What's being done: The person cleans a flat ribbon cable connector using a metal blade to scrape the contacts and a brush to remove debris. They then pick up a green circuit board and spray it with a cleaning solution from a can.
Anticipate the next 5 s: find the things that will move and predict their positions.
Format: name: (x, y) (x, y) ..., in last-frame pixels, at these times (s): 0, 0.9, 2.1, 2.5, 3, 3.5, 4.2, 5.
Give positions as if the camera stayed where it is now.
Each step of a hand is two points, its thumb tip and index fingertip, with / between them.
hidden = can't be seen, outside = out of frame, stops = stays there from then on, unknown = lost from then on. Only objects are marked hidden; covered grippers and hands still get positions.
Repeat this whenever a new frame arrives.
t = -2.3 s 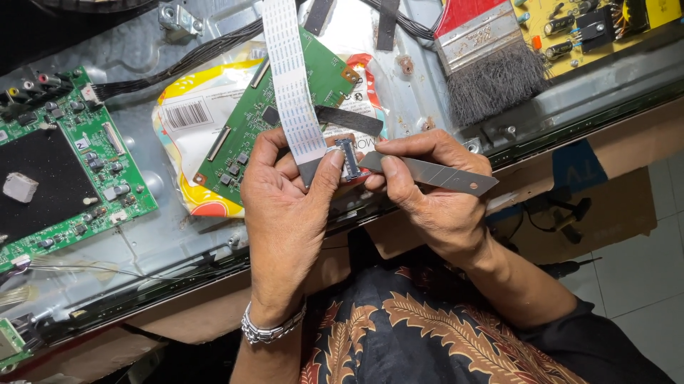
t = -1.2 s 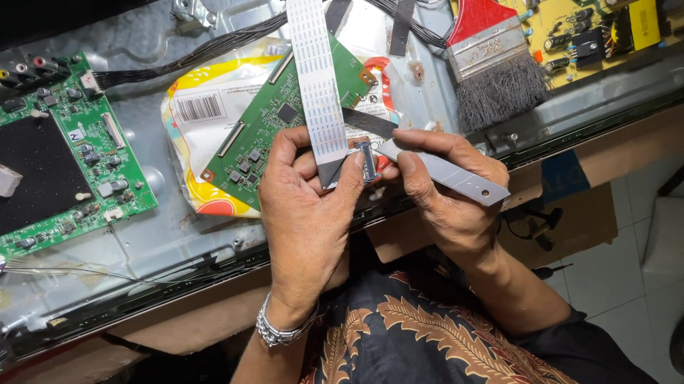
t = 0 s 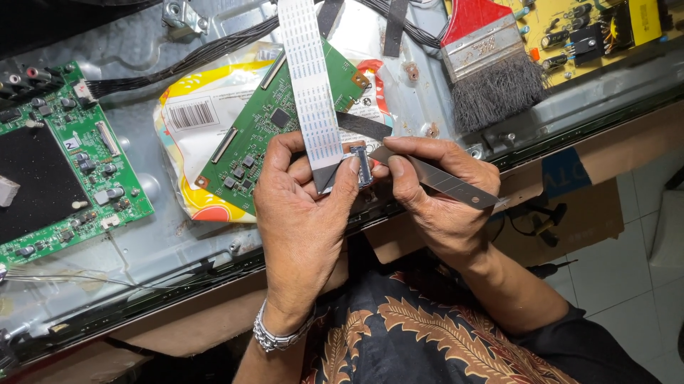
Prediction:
white flat ribbon cable: (311, 87) (311, 86) (293, 93) (286, 93) (281, 82) (299, 95) (270, 98) (293, 93)
metal cutter blade: (436, 178) (436, 178) (416, 180) (441, 149) (352, 110) stops
red-handled paintbrush: (483, 45) (483, 45) (483, 45) (483, 45) (477, 23) (541, 136) (540, 117) (508, 199)
left hand: (355, 159)/(328, 144) (354, 159)/(328, 144) (306, 176)/(310, 169) (306, 179)/(313, 161) (311, 178)/(303, 146) (322, 180)/(323, 150) (305, 196)/(298, 155) (324, 192)/(312, 127)
right hand: (393, 159)/(393, 141) (392, 162)/(392, 143) (373, 171)/(371, 152) (383, 137)/(391, 124) (445, 64)/outside outside/(510, 161) (474, 144)/(479, 136) (472, 227)/(424, 218)

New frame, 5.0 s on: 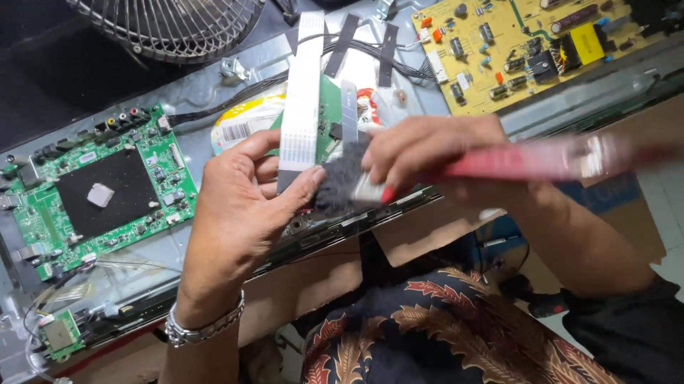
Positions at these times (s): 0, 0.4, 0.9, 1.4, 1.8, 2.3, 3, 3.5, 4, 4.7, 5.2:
white flat ribbon cable: (303, 107) (294, 105) (301, 101) (307, 103) (294, 107) (299, 104) (317, 102) (316, 108) stops
metal cutter blade: (349, 115) (349, 115) (349, 115) (349, 115) (349, 115) (349, 115) (349, 115) (347, 107) (412, 149) (404, 179) (402, 179)
red-handled paintbrush: (460, 171) (502, 92) (457, 99) (465, 165) (497, 78) (490, 89) (454, 88) stops
left hand: (326, 173)/(318, 132) (317, 167)/(312, 136) (324, 175)/(319, 139) (333, 179)/(320, 131) (312, 179)/(306, 131) (313, 173)/(303, 126) (344, 171)/(347, 154) (343, 175)/(343, 153) stops
right hand: (427, 185)/(397, 187) (481, 99)/(509, 71) (425, 118)/(440, 92) (419, 188)/(414, 179) (488, 78)/(515, 57) (480, 97)/(501, 71) (463, 60)/(476, 50) (342, 134)/(364, 103) (377, 150)/(389, 137) (369, 180)/(384, 179) (370, 180)/(382, 181)

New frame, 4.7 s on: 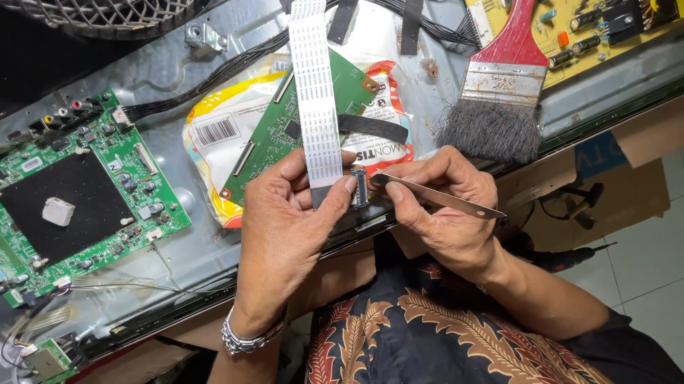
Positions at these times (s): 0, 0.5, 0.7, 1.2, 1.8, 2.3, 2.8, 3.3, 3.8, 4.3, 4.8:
white flat ribbon cable: (316, 98) (316, 100) (317, 99) (318, 99) (316, 98) (316, 99) (315, 99) (305, 88) (313, 102) (326, 94) (318, 94)
metal cutter blade: (438, 196) (436, 197) (436, 197) (435, 201) (437, 198) (438, 195) (442, 139) (412, 84) stops
red-handled paintbrush: (507, 69) (507, 69) (507, 69) (507, 69) (507, 69) (507, 69) (507, 69) (507, 69) (592, 145) (528, 217) (524, 89)
left hand: (353, 180)/(354, 157) (354, 181)/(355, 160) (354, 181)/(354, 160) (355, 182)/(355, 161) (355, 181)/(353, 160) (357, 182)/(354, 162) (355, 184)/(355, 160) (342, 185)/(339, 148) (352, 187)/(350, 144) (356, 199)/(349, 141) (336, 207)/(336, 150)
right hand: (390, 189)/(407, 188) (390, 188)/(405, 189) (389, 188)/(406, 189) (386, 190)/(406, 188) (389, 188)/(405, 188) (388, 186)/(405, 188) (385, 165)/(391, 176) (490, 90)/(573, 9) (551, 168)/(577, 122) (468, 260)/(435, 239) (465, 110)/(454, 98)

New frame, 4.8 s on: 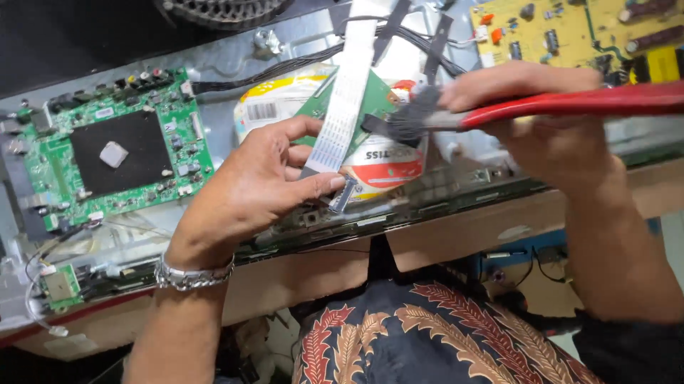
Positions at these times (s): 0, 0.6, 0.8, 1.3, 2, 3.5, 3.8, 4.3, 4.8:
white flat ribbon cable: (348, 91) (345, 97) (344, 95) (343, 90) (348, 71) (341, 73) (337, 70) (336, 76) (339, 82)
red-handled paintbrush: (508, 110) (513, 143) (513, 149) (448, 216) (528, 122) (492, 102) (486, 97) stops
left hand: (345, 182)/(353, 142) (334, 177)/(341, 151) (334, 176)/(339, 152) (337, 171)/(348, 142) (357, 158)/(360, 109) (363, 148)/(343, 110) (362, 148)/(343, 115) (365, 150)/(337, 114) (367, 152)/(341, 117)
right hand: (461, 121)/(454, 112) (497, 155)/(502, 130) (523, 151)/(499, 136) (416, 231)/(389, 204) (470, 141)/(443, 123) (469, 114)/(510, 73) (407, 150)/(395, 143) (378, 160)/(375, 160) (378, 163)/(381, 161)

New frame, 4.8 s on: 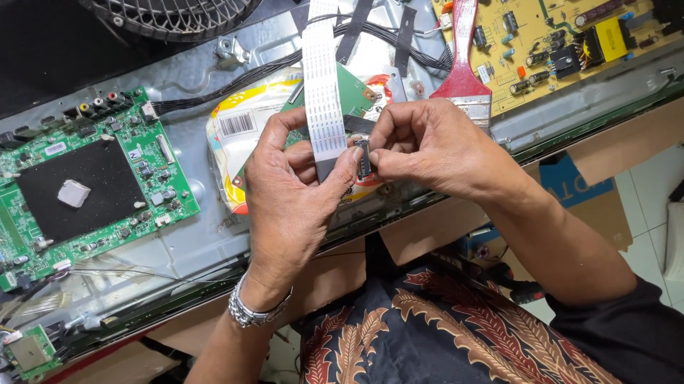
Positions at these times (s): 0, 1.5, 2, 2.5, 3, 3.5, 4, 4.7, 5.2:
white flat ribbon cable: (321, 85) (315, 81) (298, 90) (303, 94) (302, 92) (279, 91) (320, 109) (290, 256) outside
left hand: (359, 153)/(328, 121) (343, 166)/(331, 136) (297, 176)/(289, 136) (301, 178)/(289, 141) (298, 177)/(286, 136) (260, 163)/(241, 111) (264, 309)/(232, 230) (248, 377)/(229, 346) outside
right hand: (369, 162)/(372, 160) (380, 136)/(355, 150) (324, 174)/(313, 177) (322, 186)/(310, 184) (319, 183)/(307, 182) (398, 147)/(380, 129) (506, 55)/(449, 2) (339, 186)/(330, 195) (403, 228)/(381, 218)

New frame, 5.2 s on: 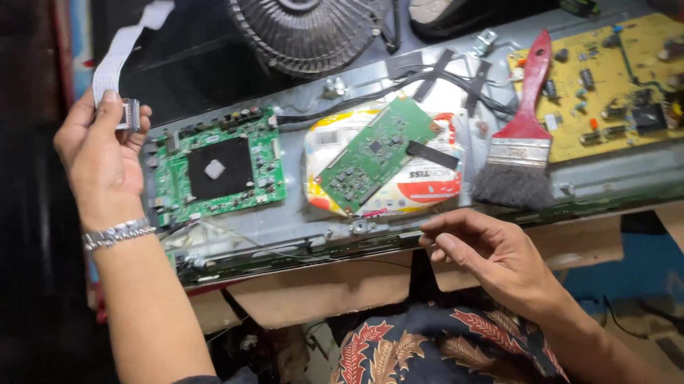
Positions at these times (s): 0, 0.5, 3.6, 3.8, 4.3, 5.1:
white flat ribbon cable: (115, 55) (168, 84) stops
small green circuit board: (376, 153) (376, 153) (381, 170) (375, 192) (358, 192) (347, 197)
metal can of cleaning solution: hidden hidden (581, 98) (491, 130) (447, 134) (414, 132)
left hand: (116, 94)/(112, 82) (374, 179)/(321, 129) (370, 216)/(335, 162) (373, 223)/(334, 172) (365, 215)/(349, 188) (349, 214)/(349, 186)
right hand: (440, 242)/(424, 231) (531, 147)/(566, 114) (569, 134)/(605, 41) (478, 154)/(511, 82) (448, 151)/(446, 93) (438, 118)/(409, 99)

